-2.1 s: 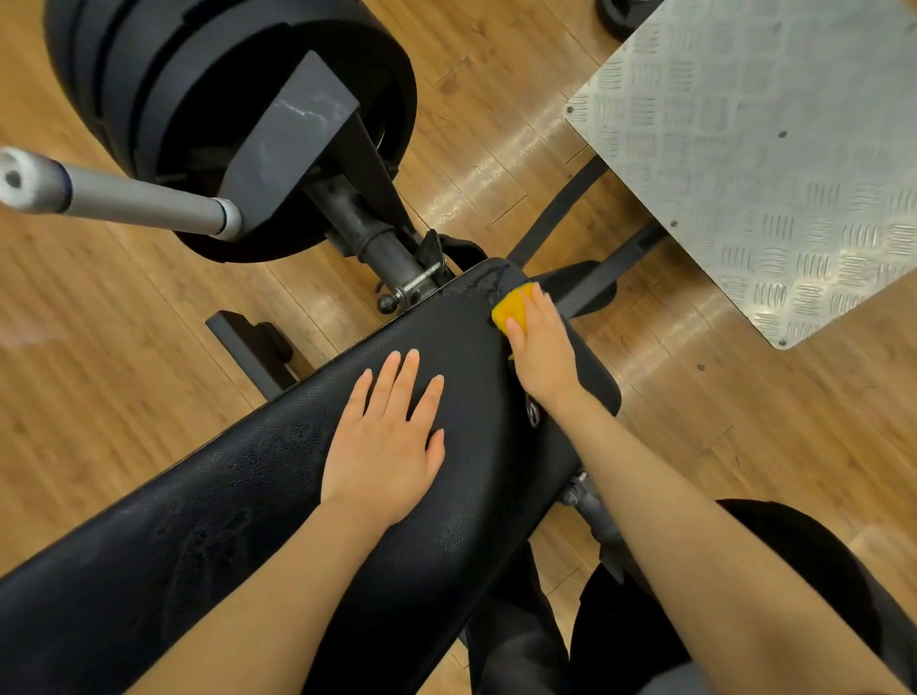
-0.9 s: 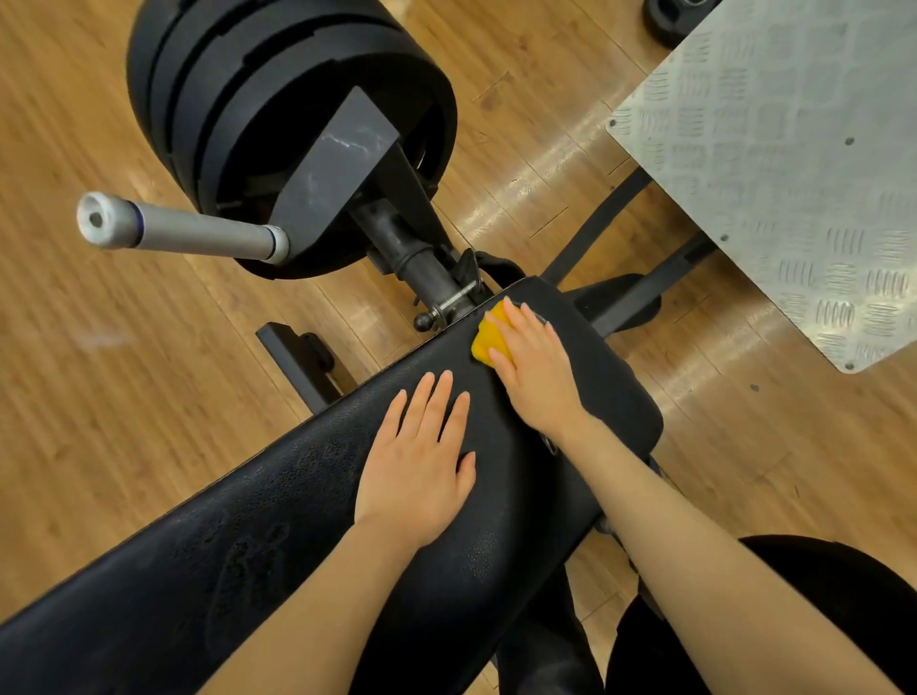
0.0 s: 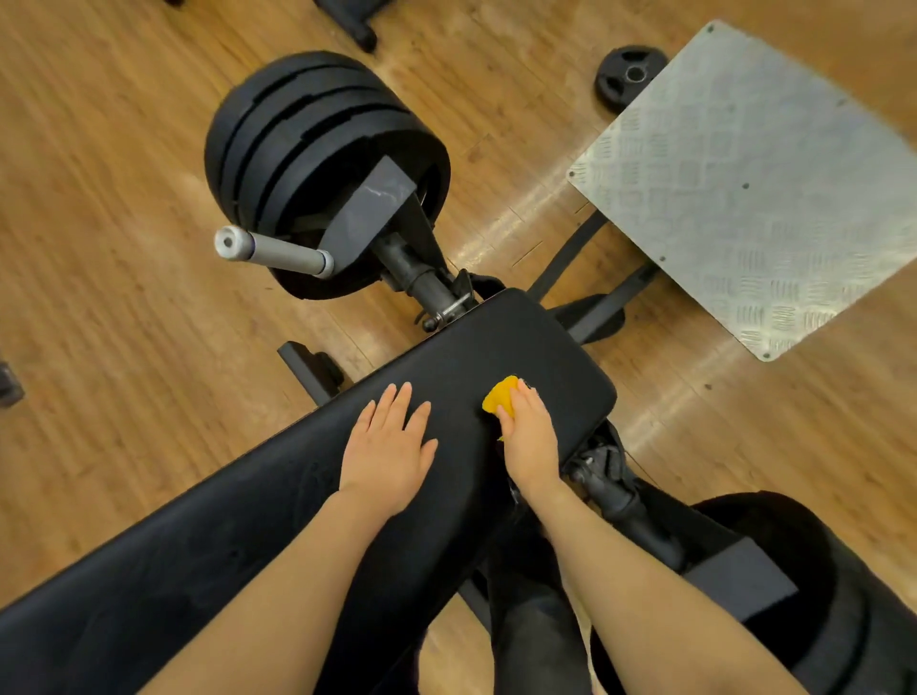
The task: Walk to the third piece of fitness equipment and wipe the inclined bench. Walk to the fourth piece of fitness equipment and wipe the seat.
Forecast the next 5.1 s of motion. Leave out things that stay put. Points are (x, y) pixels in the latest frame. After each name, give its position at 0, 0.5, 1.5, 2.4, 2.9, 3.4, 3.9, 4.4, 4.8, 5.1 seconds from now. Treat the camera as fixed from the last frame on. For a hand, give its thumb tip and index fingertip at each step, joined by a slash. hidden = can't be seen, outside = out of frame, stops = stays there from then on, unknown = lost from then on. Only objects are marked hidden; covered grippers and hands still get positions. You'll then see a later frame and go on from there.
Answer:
yellow cleaning cloth: (503, 398) (424, 565) outside outside outside outside outside outside outside outside
left hand: (435, 432)/(425, 389) (318, 556)/(325, 498) outside outside outside outside outside outside outside outside
right hand: (501, 404)/(507, 383) (418, 579)/(446, 540) outside outside outside outside outside outside outside outside

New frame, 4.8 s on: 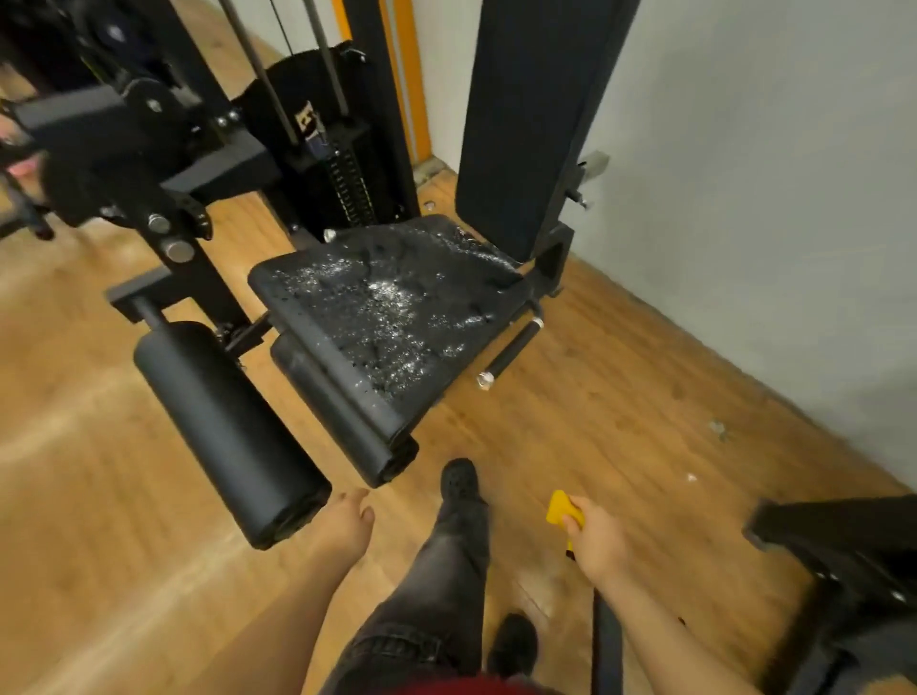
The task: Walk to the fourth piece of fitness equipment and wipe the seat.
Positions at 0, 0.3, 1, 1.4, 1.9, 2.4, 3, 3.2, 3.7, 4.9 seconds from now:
yellow cleaning cloth: (565, 512) (484, 374) (335, 253) (329, 265) (337, 278) (286, 283) (262, 275) (294, 301) (281, 283) (288, 275)
left hand: (367, 504)/(364, 488) (344, 399)/(337, 390) (313, 296)/(292, 296) (315, 279)/(298, 276) (354, 288)/(338, 272) (300, 280)/(286, 277) (263, 269)/(252, 263) (309, 297)/(292, 290) (294, 280)/(281, 273) (308, 271)/(300, 264)
right hand: (565, 521)/(566, 505) (486, 380)/(485, 369) (337, 253)/(332, 245) (331, 261)/(327, 258) (370, 257)/(360, 248) (344, 262)/(337, 250) stops

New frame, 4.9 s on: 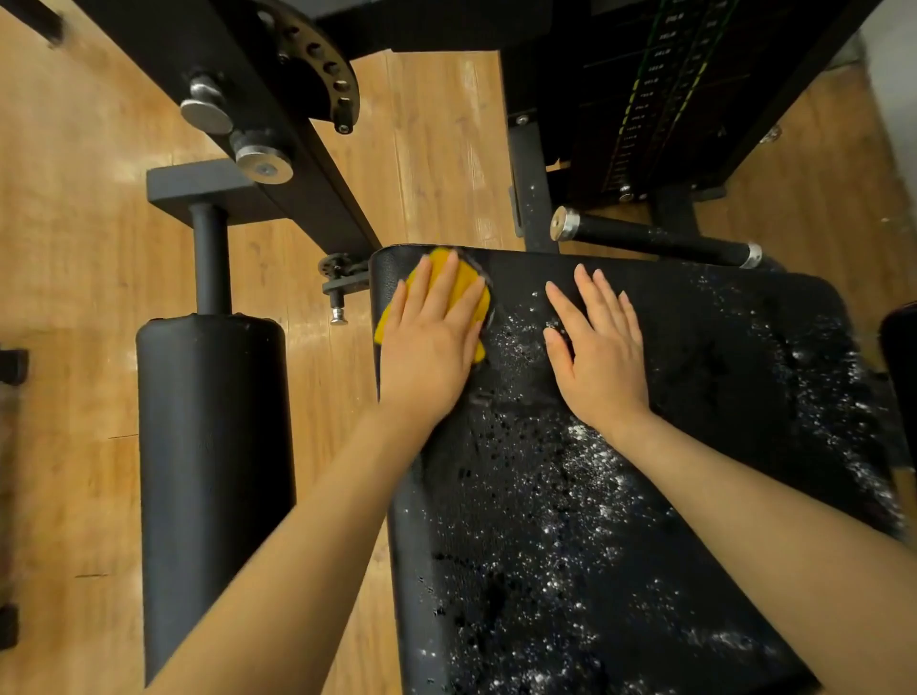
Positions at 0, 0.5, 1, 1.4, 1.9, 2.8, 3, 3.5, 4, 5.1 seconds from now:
yellow cleaning cloth: (434, 304) (454, 278) (455, 313) (461, 429) (464, 367) (507, 292) (506, 300) (527, 298) (535, 337) (517, 412)
left hand: (473, 320)/(470, 282) (495, 275)/(489, 244) (499, 324)/(494, 289) (502, 446)/(498, 403) (502, 388)/(508, 345) (544, 313)/(554, 276) (540, 329)/(547, 293) (568, 325)/(573, 292) (568, 367)/(579, 332) (546, 444)/(570, 408)
right hand: (554, 325)/(556, 281) (553, 326)/(555, 281) (553, 325)/(556, 282) (596, 325)/(600, 280) (619, 350)/(627, 306) stops

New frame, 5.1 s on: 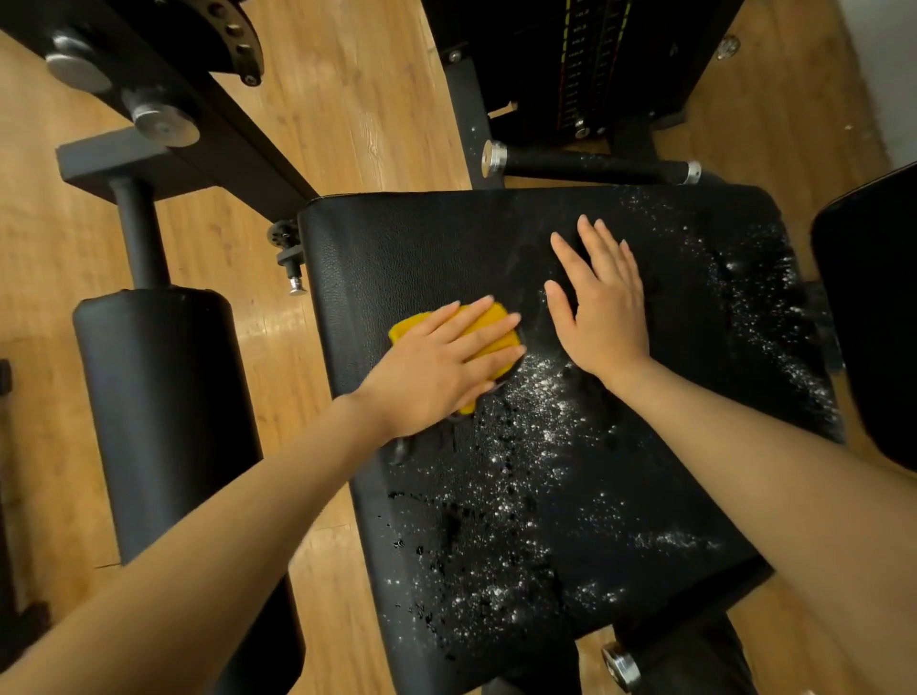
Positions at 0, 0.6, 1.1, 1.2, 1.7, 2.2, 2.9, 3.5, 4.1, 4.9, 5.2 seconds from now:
yellow cleaning cloth: (458, 353) (448, 317) (466, 294) (471, 310) (488, 314) (494, 285) (512, 367) (515, 391) (537, 403) (531, 248) (547, 289)
left hand: (487, 379)/(511, 343) (482, 333)/(491, 295) (497, 308)/(511, 272) (509, 333)/(525, 295) (525, 341)/(545, 303) (527, 302)/(543, 263) (543, 398)/(563, 357) (542, 419)/(566, 383) (563, 436)/(582, 395) (557, 264)/(557, 224) (587, 301)/(584, 252)
right hand: (555, 278)/(561, 232) (610, 362)/(622, 320) (611, 362)/(624, 319) (612, 362)/(625, 319) (612, 362)/(624, 317) (612, 361)/(623, 319) (612, 362)/(622, 318) (611, 362)/(622, 318) (659, 323)/(673, 278) stops

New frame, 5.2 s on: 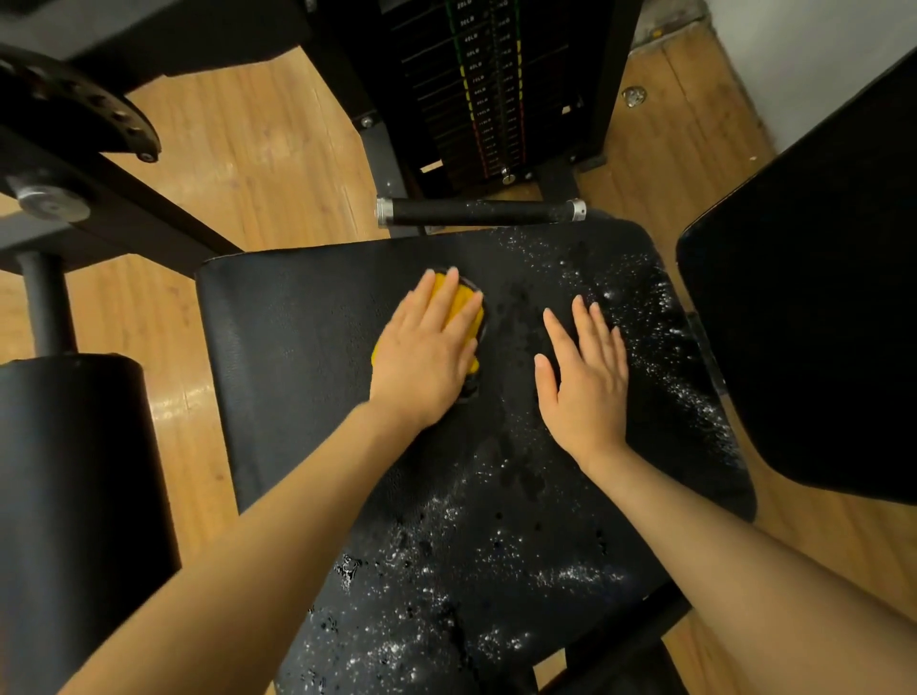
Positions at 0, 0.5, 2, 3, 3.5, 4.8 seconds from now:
yellow cleaning cloth: (434, 330) (446, 258) (439, 451) (329, 526) (301, 492) (260, 500)
left hand: (471, 338)/(468, 292) (474, 256)/(470, 219) (465, 488)/(490, 451) (353, 559)/(385, 518) (331, 504)/(335, 456) (280, 497)/(260, 454)
right hand: (545, 353)/(554, 311) (544, 353)/(554, 310) (535, 440)/(548, 390) (533, 439)/(548, 389) (515, 467)/(518, 417) (509, 514)/(519, 463)

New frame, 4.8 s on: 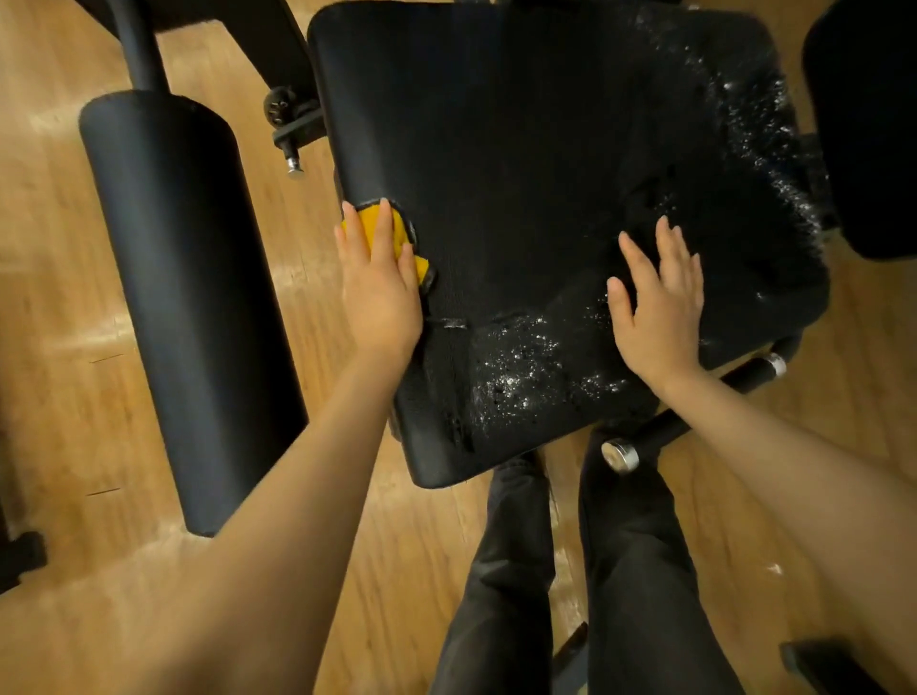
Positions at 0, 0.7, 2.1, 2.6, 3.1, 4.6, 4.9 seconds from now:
yellow cleaning cloth: (385, 251) (447, 309) (477, 299) (476, 371) (488, 421) (540, 423) (543, 281)
left hand: (408, 245)/(386, 207) (480, 318)/(480, 273) (513, 299)/(504, 253) (515, 375)/(511, 327) (519, 434)/(518, 381) (568, 425)/(560, 377) (578, 278)/(565, 236)
right hand: (618, 278)/(630, 234) (616, 297)/(626, 257) (616, 297)/(626, 257) (615, 298)/(627, 258) (616, 298)/(626, 258) (668, 281)/(677, 232) (668, 280)/(677, 231)

